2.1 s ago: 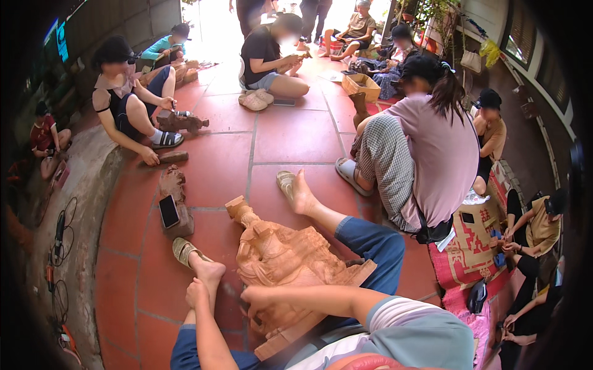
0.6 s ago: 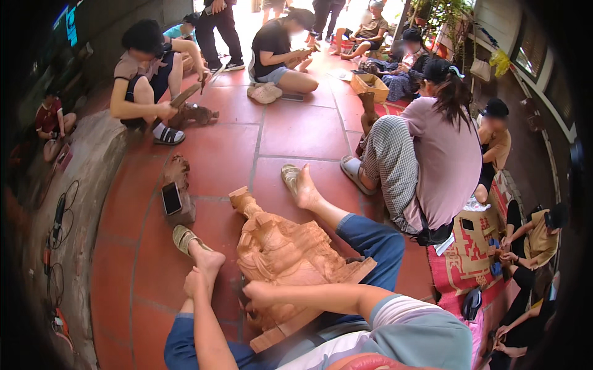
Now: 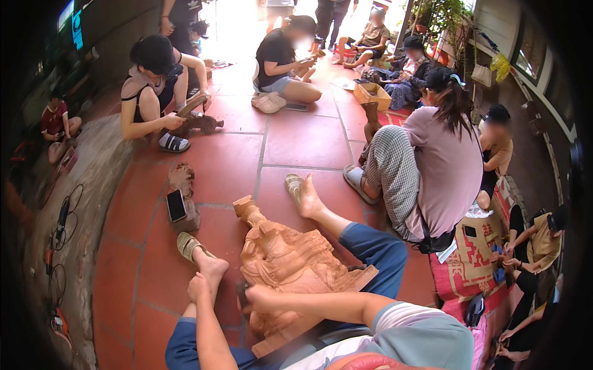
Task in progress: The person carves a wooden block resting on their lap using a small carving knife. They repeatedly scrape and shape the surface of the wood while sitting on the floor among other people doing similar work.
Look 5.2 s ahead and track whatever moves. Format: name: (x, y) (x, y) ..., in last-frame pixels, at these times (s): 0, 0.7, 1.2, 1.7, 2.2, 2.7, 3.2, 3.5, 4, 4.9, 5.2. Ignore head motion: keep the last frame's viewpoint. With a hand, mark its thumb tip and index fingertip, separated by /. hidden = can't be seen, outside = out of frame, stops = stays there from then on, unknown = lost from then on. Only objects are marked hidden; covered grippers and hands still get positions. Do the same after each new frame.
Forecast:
flat steel carving knife: (242, 295) (241, 280) (241, 297) (244, 278) (237, 306) (237, 294) (227, 297) (229, 293) (227, 307) (229, 304) (230, 299)
right hand: (246, 313)/(245, 308) (242, 298)/(242, 294) (249, 311)/(245, 308) (243, 296)/(243, 292) (250, 319)/(247, 314) (244, 313)/(240, 309) (236, 309)/(237, 307) (239, 307)/(239, 303) (239, 315)/(240, 310) (242, 317)/(241, 313) (240, 309)/(240, 306)

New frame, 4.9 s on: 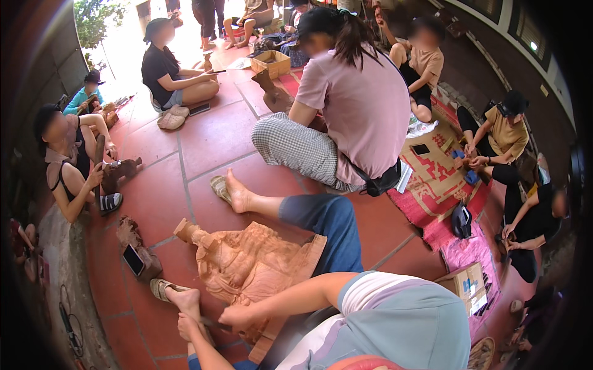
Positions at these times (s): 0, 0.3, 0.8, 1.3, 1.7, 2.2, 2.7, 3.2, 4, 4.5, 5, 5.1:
flat steel carving knife: (216, 325) (213, 320) (212, 318) (219, 317) (214, 311) (219, 322) (216, 317) (212, 309) (228, 306) (215, 314) (214, 316) (210, 297)
right hand: (232, 331)/(230, 328) (226, 325)/(225, 322) (227, 327)/(223, 324) (231, 318)/(228, 318) (227, 322)/(224, 319) (235, 325)/(232, 322) (233, 328)/(230, 325) (223, 322)/(221, 316) (236, 319)/(235, 315) (223, 321)/(223, 314) (232, 324)/(226, 319) (220, 306)/(217, 302)

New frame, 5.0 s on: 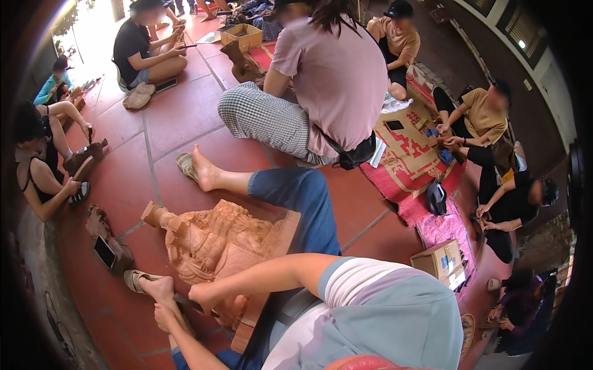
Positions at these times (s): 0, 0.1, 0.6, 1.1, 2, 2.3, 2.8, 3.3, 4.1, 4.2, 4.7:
flat steel carving knife: (191, 304) (183, 285) (196, 295) (182, 264) (192, 289) (195, 296) (184, 263) (198, 254) (194, 282) (197, 288) (186, 270)
right hand: (209, 311)/(203, 306) (195, 293)/(192, 288) (214, 311)/(210, 305) (195, 285)/(191, 282) (207, 299)/(203, 299) (210, 303)/(206, 304) (196, 278)/(194, 275) (199, 275)/(197, 271) (207, 301)/(203, 298) (209, 303)/(205, 300) (197, 281)/(196, 276)

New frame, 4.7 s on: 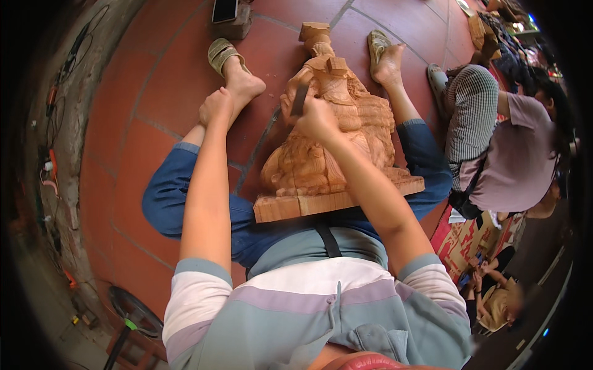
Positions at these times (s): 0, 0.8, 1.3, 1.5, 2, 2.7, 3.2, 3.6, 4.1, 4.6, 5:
flat steel carving knife: (299, 101) (418, 156) (402, 162) (381, 163) (375, 171) (366, 184) (363, 149) (355, 158) (354, 166) (361, 163) (363, 162)
left hand: (224, 87)/(220, 96) (258, 174)/(263, 169) (310, 159)/(313, 148) (341, 175)/(347, 159) (357, 181)/(358, 168) (374, 184)/(370, 189) (359, 175)/(359, 168) (355, 181)/(353, 178) (356, 189)/(351, 183) (356, 187)/(355, 179) (357, 184)/(356, 177)
right hand: (295, 121)/(299, 115) (406, 149)/(407, 144) (383, 161)/(387, 158) (367, 175)/(371, 167) (379, 201)/(369, 194) (377, 174)/(381, 164) (415, 140)/(422, 128) (490, 115)/(498, 112) (490, 86)/(488, 81) (423, 135)/(422, 124) (413, 129)/(410, 117)

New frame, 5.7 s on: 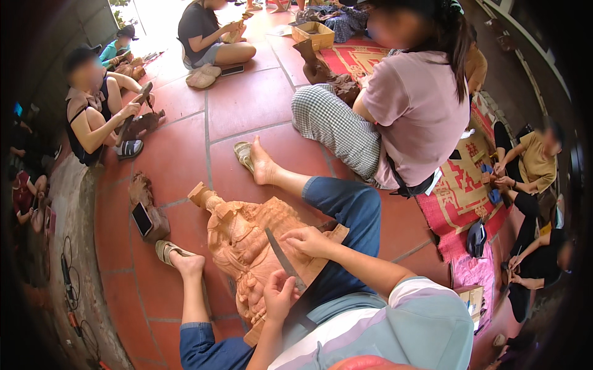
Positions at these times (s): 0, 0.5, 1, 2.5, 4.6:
flat steel carving knife: (284, 260) (286, 259) (287, 260) (288, 260) (321, 179)
right hand: (289, 241)/(284, 239) (288, 260)/(285, 255) (288, 265)/(294, 262) (288, 264)/(287, 262) (296, 193)/(288, 190)

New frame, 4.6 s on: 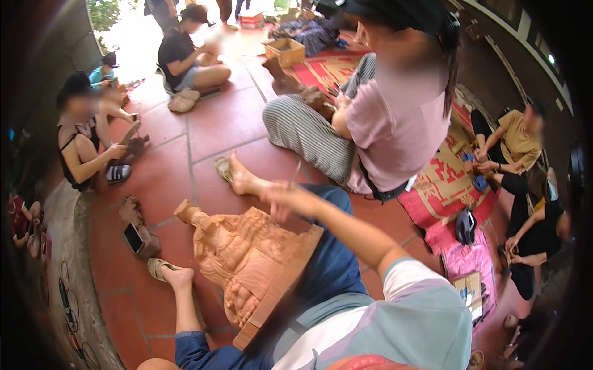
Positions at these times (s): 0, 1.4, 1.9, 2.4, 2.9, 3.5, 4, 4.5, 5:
flat steel carving knife: (293, 182) (300, 223) (302, 230) (288, 247) (285, 248) (295, 248) (268, 273) (266, 286) hidden
right hand: (270, 196)/(263, 195) (282, 223)/(284, 226) (287, 234)/(292, 231) (280, 248)/(281, 245) (277, 251)/(276, 249) (283, 256)/(285, 255) (269, 278)/(270, 275) (268, 284)/(268, 281) (251, 277)/(259, 281)

